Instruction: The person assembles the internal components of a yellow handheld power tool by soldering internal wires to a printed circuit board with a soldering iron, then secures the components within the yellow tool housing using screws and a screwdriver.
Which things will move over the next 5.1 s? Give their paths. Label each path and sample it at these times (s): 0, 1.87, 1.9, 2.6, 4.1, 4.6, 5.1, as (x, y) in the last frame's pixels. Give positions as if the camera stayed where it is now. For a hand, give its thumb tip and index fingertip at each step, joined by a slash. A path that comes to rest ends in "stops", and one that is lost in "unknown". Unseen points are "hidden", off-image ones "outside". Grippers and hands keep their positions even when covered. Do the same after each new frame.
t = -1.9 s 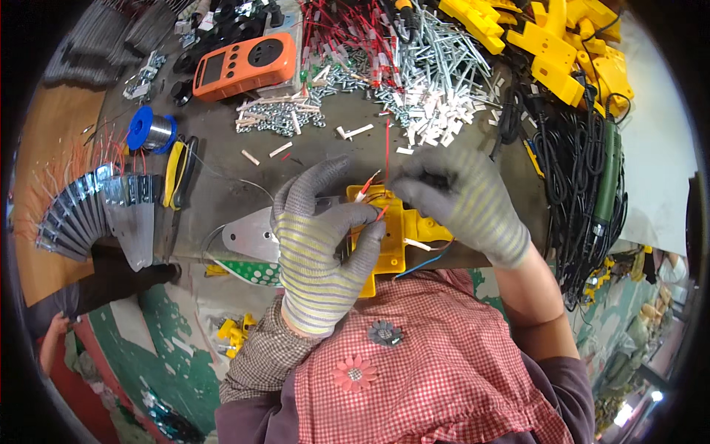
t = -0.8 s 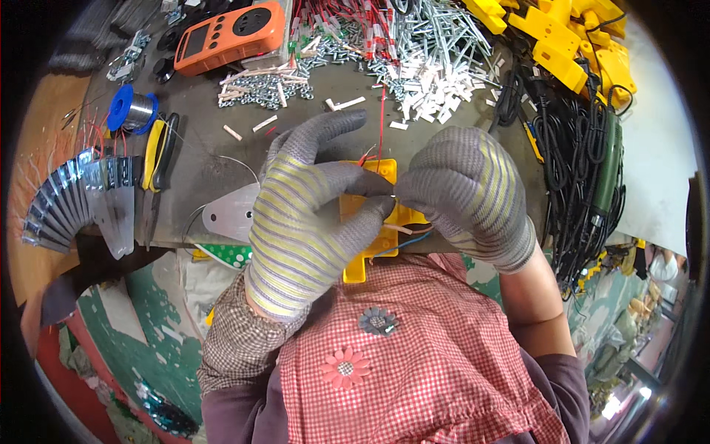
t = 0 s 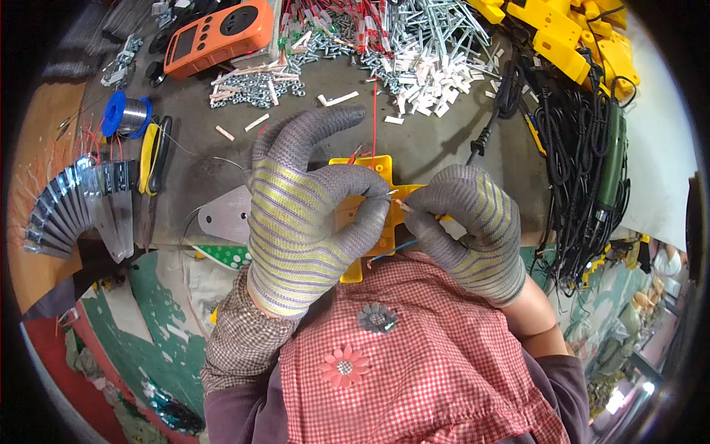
black power cord: (481, 142) (487, 137) (491, 126) (484, 137) (484, 138) (484, 136) (497, 103)
thin red lead wire: (375, 122) (375, 122) (375, 122) (375, 122) (427, 155) (438, 156) (437, 162)
left hand: (363, 203)/(368, 185) (373, 216)/(368, 192) (373, 216)/(369, 194) (368, 217)/(366, 207) (423, 158)/(413, 93) (426, 159)/(424, 94) (428, 168)/(460, 93)
right hand: (411, 216)/(415, 204) (402, 213)/(407, 194) (401, 215)/(407, 196) (415, 261)/(412, 216) (421, 190)/(433, 178) (416, 189)/(434, 178) (461, 179)/(459, 152)

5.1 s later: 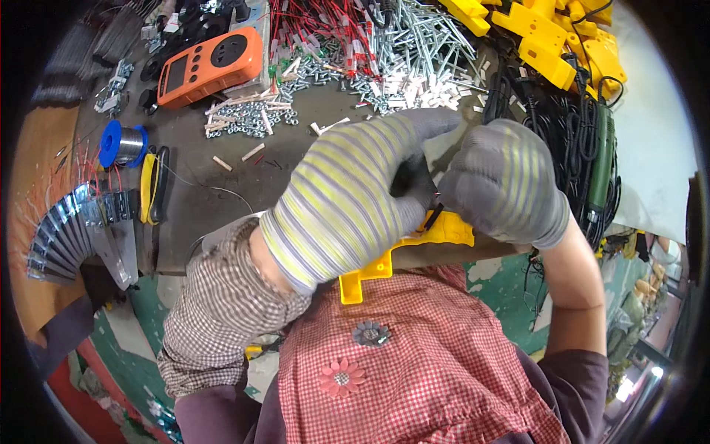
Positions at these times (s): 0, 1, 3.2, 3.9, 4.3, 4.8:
black and orange soldering iron: hidden hidden (564, 63) (592, 132) (587, 133) (562, 174)
strand of solder wire: (233, 193) (233, 193) (233, 193) (238, 191) (242, 182) (262, 188)
black power cord: (486, 120) (475, 145) (471, 162) stops
thin red lead wire: (431, 181) (428, 194) (391, 207) stops
green sheet with white dots: (237, 287) (237, 287) (237, 287) (237, 287) (256, 285) (220, 281)
left hand: (421, 195)/(450, 120) (408, 191)/(448, 118) (209, 288)/(210, 280) (221, 306)/(217, 304) (217, 294)/(215, 291) (216, 257)/(211, 243)
right hand: (453, 202)/(449, 178) (447, 196)/(457, 207) (612, 88)/(593, 60) (632, 144)/(613, 115) (626, 137)/(607, 113) (608, 149)/(592, 138)

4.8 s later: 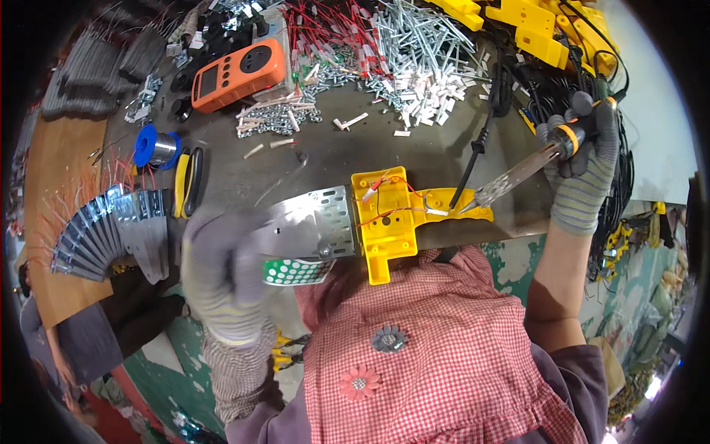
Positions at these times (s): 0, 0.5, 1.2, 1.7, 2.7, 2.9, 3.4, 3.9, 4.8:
black and orange soldering iron: (564, 141) (536, 137) (529, 132) (518, 119) (507, 96) (487, 60) (408, 74) (425, 75) outside
strand of solder wire: (291, 172) (315, 137) (313, 136) (308, 141) (305, 153) (307, 154) (307, 151) (307, 153) (295, 162)
left hand: (249, 233)/(244, 220) (374, 192)/(366, 175) (375, 186)/(368, 166) (349, 181)/(342, 167) (339, 212)/(327, 199) (366, 218)/(353, 203) (368, 218)/(357, 199) (347, 208)/(339, 194) (341, 214)/(336, 198)
right hand: (601, 109)/(584, 102) (588, 105)/(566, 99) (569, 109)/(553, 92) (561, 82)/(536, 82) (548, 59)/(523, 61) (522, 13)/(495, 0) outside/(411, 21) outside/(422, 18) (467, 4)/outside

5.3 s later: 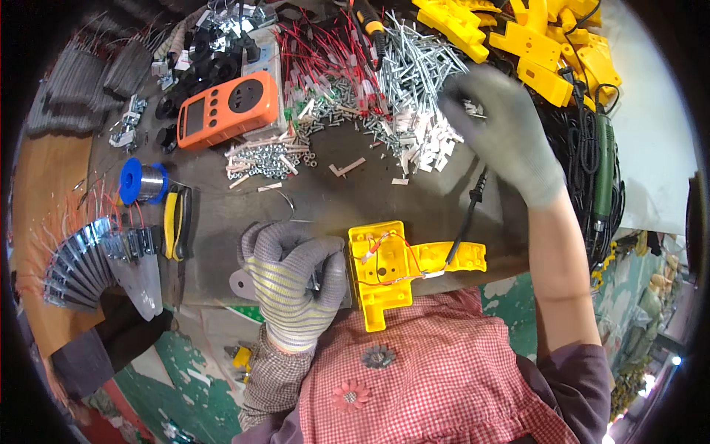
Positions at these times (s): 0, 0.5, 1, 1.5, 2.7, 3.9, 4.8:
black power cord: (478, 191) (489, 194) (495, 193) (482, 191) (488, 189) (481, 185) (455, 200)
thin red lead wire: (408, 249) (408, 249) (408, 249) (419, 262) (419, 238) hidden (433, 226)
left hand: (336, 259)/(333, 245) (392, 284)/(399, 270) (379, 301)/(394, 284) (384, 289)/(395, 273) (395, 284)/(392, 272) (411, 267)/(418, 255) (408, 243)/(408, 238)
right hand: (452, 107)/(453, 93) (451, 281)/(455, 267) (446, 289)/(449, 265) (431, 283)/(433, 261) (439, 272)/(443, 253) (449, 267)/(445, 246) (439, 167)/(433, 155)

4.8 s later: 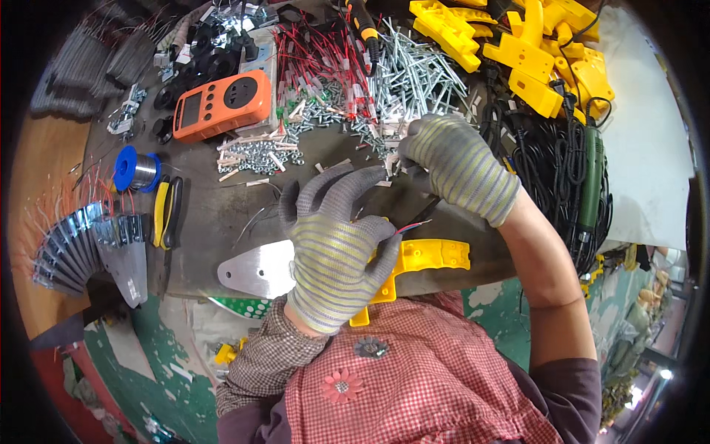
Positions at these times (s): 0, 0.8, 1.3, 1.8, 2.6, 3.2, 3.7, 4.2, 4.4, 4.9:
black power cord: (434, 203) (460, 171) (469, 164) (470, 164) (453, 185) (439, 203) (464, 165) (469, 162) (467, 168) (468, 168)
small white insulating sleeve: hidden hidden hidden hidden (433, 161) (437, 201) (416, 226) hidden hidden hidden
right hand: (420, 171)/(415, 159) (439, 226)/(440, 210) (430, 228)/(430, 217) (433, 226)/(431, 215) (447, 158)/(442, 148) (447, 200)/(444, 190) (429, 229)/(423, 217) (429, 223)/(428, 217) (420, 246)/(417, 232) (415, 226)/(419, 200)

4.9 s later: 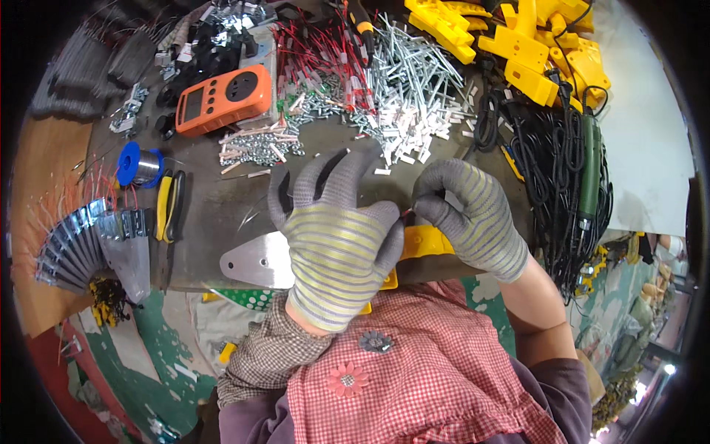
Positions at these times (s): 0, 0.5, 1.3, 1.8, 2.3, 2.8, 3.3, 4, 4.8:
yellow tool housing with metal blade plate: (397, 246) (368, 244) (350, 236) (350, 236) (354, 230) (361, 232) (363, 231) (352, 227) (350, 224)
black power cord: (468, 155) (442, 167) stops
thin red lead wire: (406, 212) hidden hidden hidden (347, 187) stops
thin gray metal strip: hidden hidden hidden hidden (414, 245) (367, 239) (355, 247) (337, 239) hidden
left hand: (390, 232)/(388, 215) (320, 293)/(301, 223) unknown
right hand: (417, 212)/(421, 187) (479, 168)/(471, 142) (463, 228)/(466, 221) (380, 326)/(357, 261) (455, 262)/(446, 249) (406, 257)/(398, 243) (390, 261)/(379, 249) (378, 257)/(365, 241) (380, 258)/(363, 227)

